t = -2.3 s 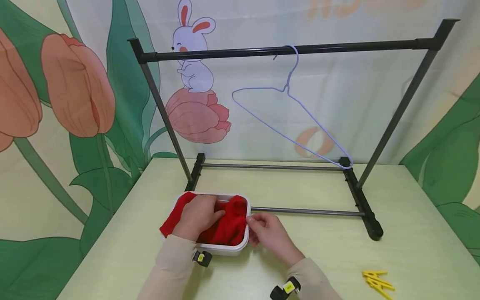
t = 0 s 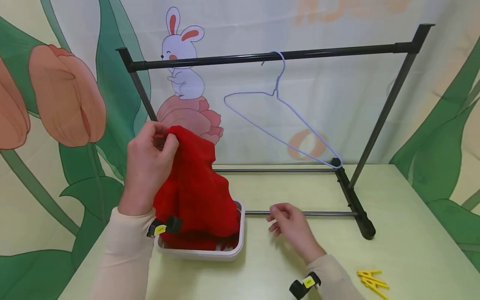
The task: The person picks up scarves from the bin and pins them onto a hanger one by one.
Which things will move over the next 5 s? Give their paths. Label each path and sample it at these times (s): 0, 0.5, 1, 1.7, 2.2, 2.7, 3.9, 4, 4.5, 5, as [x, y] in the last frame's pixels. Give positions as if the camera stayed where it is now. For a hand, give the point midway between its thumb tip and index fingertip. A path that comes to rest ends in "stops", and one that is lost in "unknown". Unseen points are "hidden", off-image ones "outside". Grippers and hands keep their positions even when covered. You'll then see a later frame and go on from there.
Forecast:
red fringed scarf: [195, 190] [198, 189] [198, 190] [209, 179] [245, 174] [268, 189] [256, 200] [250, 195] [251, 191] [242, 212]
light blue wire hanger: [280, 116] [278, 114] [284, 107] [280, 138] [270, 150] [272, 155] [268, 153] [266, 153] [267, 151] [264, 154]
left hand: [179, 134] [184, 133] [185, 134] [189, 115] [232, 113] [267, 148] [267, 178] [265, 167] [271, 149] [270, 196]
right hand: [268, 203] [315, 151] [321, 144] [320, 178] [305, 194] [307, 201] stops

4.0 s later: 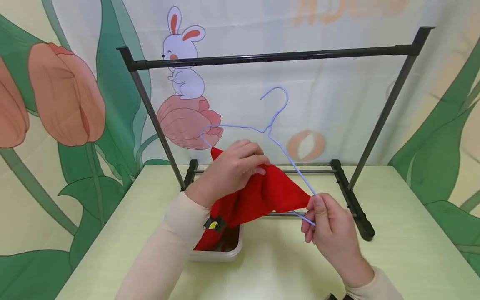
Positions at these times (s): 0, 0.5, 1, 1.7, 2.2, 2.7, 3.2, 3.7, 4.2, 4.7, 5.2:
red fringed scarf: [251, 196] [252, 191] [243, 212] [250, 205] [255, 214] [247, 207] [247, 207] [236, 199] [235, 201] [235, 206] [233, 207]
light blue wire hanger: [267, 153] [268, 151] [265, 154] [253, 157] [258, 156] [263, 154] [261, 154] [262, 154] [265, 153] [260, 154] [258, 156]
white plastic bin: [200, 231] [200, 231] [200, 231] [206, 234] [218, 237] stops
left hand: [267, 167] [272, 150] [271, 196] [275, 164] [285, 184] [221, 167] [225, 185] [210, 143] [206, 143] [260, 196] [277, 201]

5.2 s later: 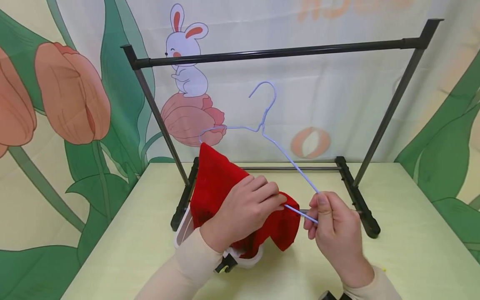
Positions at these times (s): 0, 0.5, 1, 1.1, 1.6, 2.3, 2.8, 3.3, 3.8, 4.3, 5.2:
red fringed scarf: [236, 204] [247, 218] [256, 223] [255, 225] [254, 222] [258, 222] [263, 213] [299, 199] [302, 218] [294, 223] [288, 222]
light blue wire hanger: [261, 153] [251, 157] [255, 155] [254, 155] [253, 154] [255, 154] [267, 141] [303, 125] [302, 149] [292, 161] [286, 161]
left hand: [280, 198] [281, 180] [291, 205] [289, 206] [287, 201] [286, 202] [271, 178] [208, 137] [224, 161] [228, 176] [222, 178]
right hand: [306, 197] [299, 197] [306, 193] [305, 193] [306, 192] [308, 190] [327, 178] [377, 155] [368, 167] [370, 171] [375, 284]

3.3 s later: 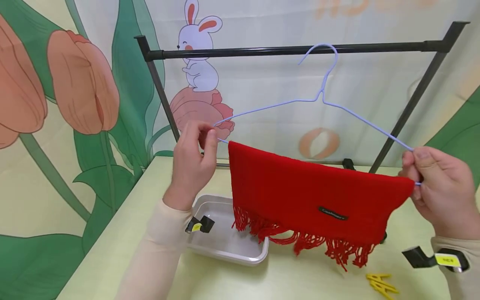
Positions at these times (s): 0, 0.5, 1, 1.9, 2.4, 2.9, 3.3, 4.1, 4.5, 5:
red fringed scarf: [311, 200] [312, 219] [303, 224] [296, 223] [297, 224] [296, 226] [294, 226] [287, 229] stops
light blue wire hanger: [319, 125] [315, 149] [303, 162] [296, 161] [299, 162] [301, 165] [303, 166] [309, 171] stops
yellow clothespin: [383, 288] [383, 288] [383, 288] [386, 288] [391, 266] [311, 209] [277, 191] [239, 190] [238, 185] [244, 185]
left hand: [220, 133] [234, 159] [236, 173] [231, 175] [233, 175] [234, 176] [236, 177] [243, 178] stops
right hand: [393, 158] [382, 171] [382, 175] [380, 289] [383, 259] [316, 208] [283, 188] [248, 185] [240, 179] [244, 173]

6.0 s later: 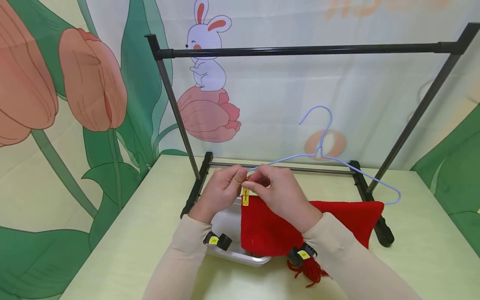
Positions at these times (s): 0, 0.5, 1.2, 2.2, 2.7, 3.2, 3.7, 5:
light blue wire hanger: [319, 172] [312, 169] [309, 166] [308, 168] [309, 168] [309, 169] [310, 168] [318, 176]
yellow clothespin: [387, 281] [387, 281] [387, 281] [397, 263] [393, 225] [388, 191] [383, 194] [396, 209]
right hand: [246, 183] [322, 196] [384, 272] [390, 249] [389, 214] [381, 184] [373, 187] [375, 195]

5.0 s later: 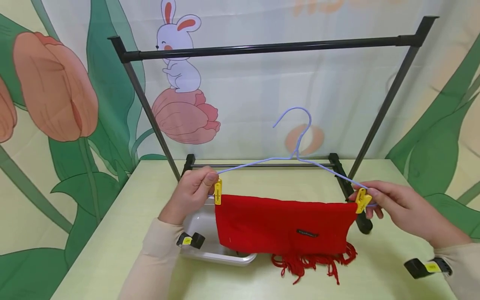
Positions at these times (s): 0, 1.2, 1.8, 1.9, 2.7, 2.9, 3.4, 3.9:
red fringed scarf: [285, 230] [303, 222] [333, 218] [335, 217] [323, 167] [312, 160] [283, 157] hidden
light blue wire hanger: [295, 172] [324, 160] [362, 153] [364, 152] [349, 81] [327, 78] [289, 87] hidden
yellow clothespin: [218, 192] [241, 168] [268, 156] [270, 154] [256, 97] [248, 94] [230, 96] hidden
yellow clothespin: [363, 200] [397, 201] [446, 204] [449, 203] [436, 136] [410, 127] [353, 129] hidden
white plastic bin: [219, 232] [219, 232] [237, 231] stops
left hand: [220, 179] [167, 143] [172, 142] stops
right hand: [350, 187] [384, 183] [430, 178] [433, 177] [423, 115] [398, 109] [349, 113] unknown

